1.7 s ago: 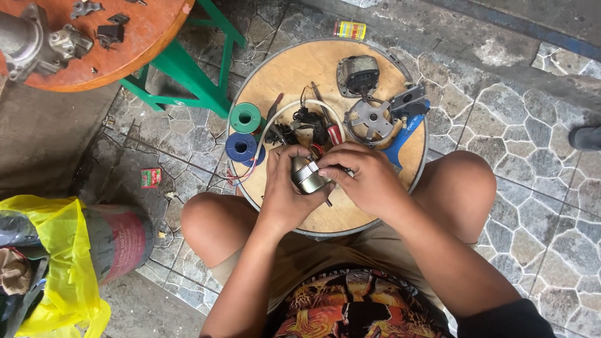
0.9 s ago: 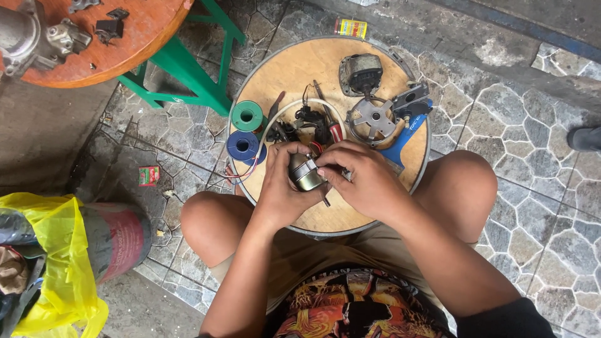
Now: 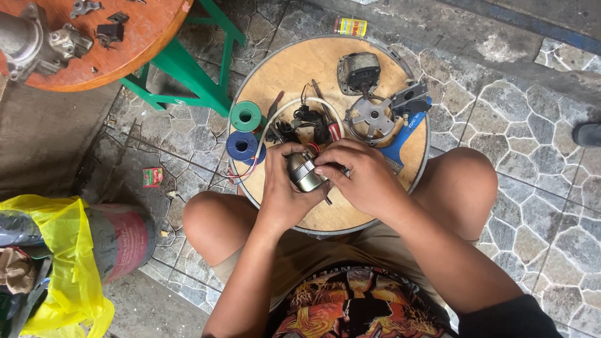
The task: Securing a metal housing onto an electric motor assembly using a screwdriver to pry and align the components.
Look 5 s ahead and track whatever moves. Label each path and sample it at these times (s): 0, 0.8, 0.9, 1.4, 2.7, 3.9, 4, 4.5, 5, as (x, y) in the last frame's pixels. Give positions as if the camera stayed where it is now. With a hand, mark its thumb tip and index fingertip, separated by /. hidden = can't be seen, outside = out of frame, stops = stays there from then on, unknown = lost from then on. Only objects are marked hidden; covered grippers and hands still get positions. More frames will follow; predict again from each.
screwdriver with stars-and-stripes handle: (332, 128) (332, 128) (331, 132) (353, 123) (366, 196) (370, 206) (369, 205) (368, 199) (368, 199)
left hand: (326, 187)/(301, 151) (328, 186)/(300, 150) (328, 184)/(299, 150) (328, 184)/(298, 149) (321, 176)/(296, 145) (327, 180)/(302, 152) (325, 179)/(299, 152) stops
right hand: (319, 168)/(317, 165) (350, 152)/(346, 134) (342, 167)/(344, 140) (359, 153)/(366, 122) (389, 222)/(389, 199) (383, 237)/(392, 212) (382, 237)/(397, 216) (386, 224)/(392, 204) (386, 218)/(389, 201)

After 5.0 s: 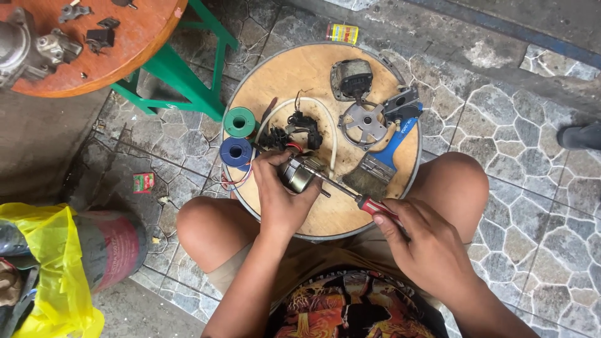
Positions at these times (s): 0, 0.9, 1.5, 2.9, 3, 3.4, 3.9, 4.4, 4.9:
left hand: (316, 180)/(287, 157) (315, 180)/(285, 157) (317, 179)/(288, 158) (317, 180)/(286, 157) (317, 180)/(288, 158) (317, 180)/(287, 158) (318, 180)/(288, 160) (317, 178)/(286, 159) (288, 165)/(292, 154)
right hand: (380, 221)/(384, 204) (368, 231)/(386, 199) (381, 222)/(391, 198) (378, 218)/(384, 199) (372, 227)/(393, 200) (372, 228)/(391, 198) (381, 219)/(394, 200) (377, 217)/(386, 198) (383, 220)/(387, 198)

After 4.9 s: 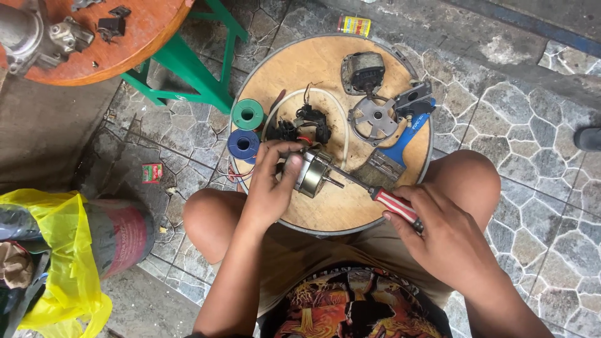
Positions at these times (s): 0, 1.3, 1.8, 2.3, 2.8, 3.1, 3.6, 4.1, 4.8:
right hand: (391, 218)/(397, 196) (395, 209)/(395, 194) (384, 223)/(401, 195) (389, 215)/(396, 193) (391, 206)/(386, 194) (390, 215)/(390, 192) (396, 200)/(395, 207) (377, 212)/(383, 182) (391, 202)/(393, 187)

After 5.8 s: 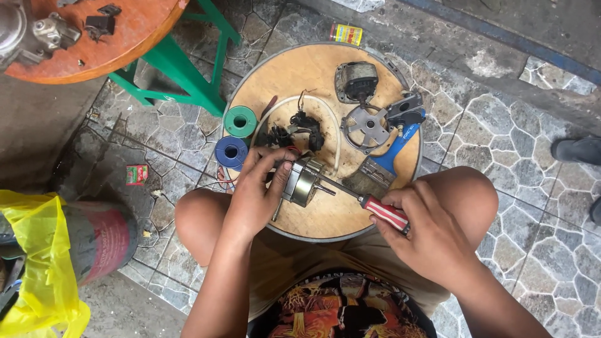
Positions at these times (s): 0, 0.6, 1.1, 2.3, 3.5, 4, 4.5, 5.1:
right hand: (380, 223)/(387, 202) (379, 217)/(377, 195) (371, 227)/(385, 197) (368, 227)/(377, 196) (378, 219)/(382, 198) (375, 221)/(382, 200) (374, 225)/(389, 202) (383, 219)/(386, 203)

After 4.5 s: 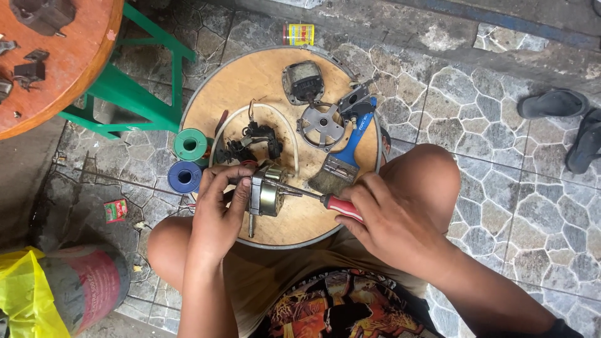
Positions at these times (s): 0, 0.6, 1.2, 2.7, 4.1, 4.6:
metal electric motor with white cable: (266, 191) (266, 191) (266, 192) (261, 179) (267, 180) (248, 177)
screwdriver with stars-and-stripes handle: (327, 200) (329, 198) (328, 201) (323, 152) (289, 166) (283, 171)
left hand: (245, 181)/(249, 172) (243, 180)/(250, 171) (246, 180)/(250, 172) (291, 212)/(239, 173) (260, 192)/(235, 170) (258, 205)/(227, 171)
right hand: (338, 221)/(349, 196) (344, 215)/(345, 198) (336, 220)/(339, 195) (324, 183)/(325, 153) (283, 189)/(289, 158) (273, 197)/(279, 160)

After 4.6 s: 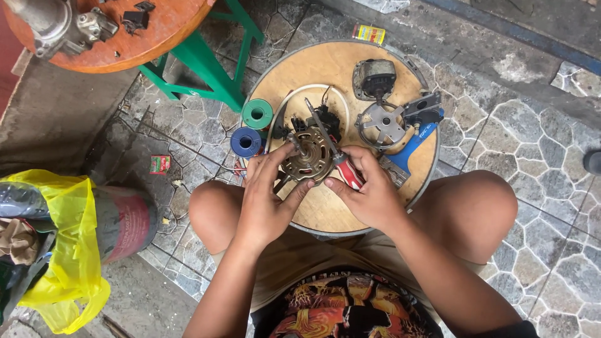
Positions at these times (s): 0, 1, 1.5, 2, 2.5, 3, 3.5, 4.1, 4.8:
metal electric motor with white cable: (306, 157) (309, 170) (319, 176) (315, 168) (329, 147) (321, 149) (314, 151) (314, 152) (316, 159)
screwdriver with stars-and-stripes handle: (339, 160) (365, 165) (346, 162) (361, 171) (365, 178) (368, 175) (367, 177) (373, 181) (422, 152)
left hand: (311, 185)/(292, 145) (332, 195)/(304, 140) (332, 197)/(318, 149) (330, 190)/(308, 145) (356, 172)/(321, 125) (346, 167)/(309, 129) (332, 167)/(295, 141) (335, 174)/(293, 131) (312, 193)/(290, 158)
right hand: (323, 182)/(338, 149) (364, 192)/(368, 155) (340, 185)/(346, 151) (366, 200)/(369, 157) (371, 207)/(379, 164) (367, 198)/(371, 162) (368, 201)/(373, 165) (368, 200)/(372, 173) (401, 171)/(411, 147)

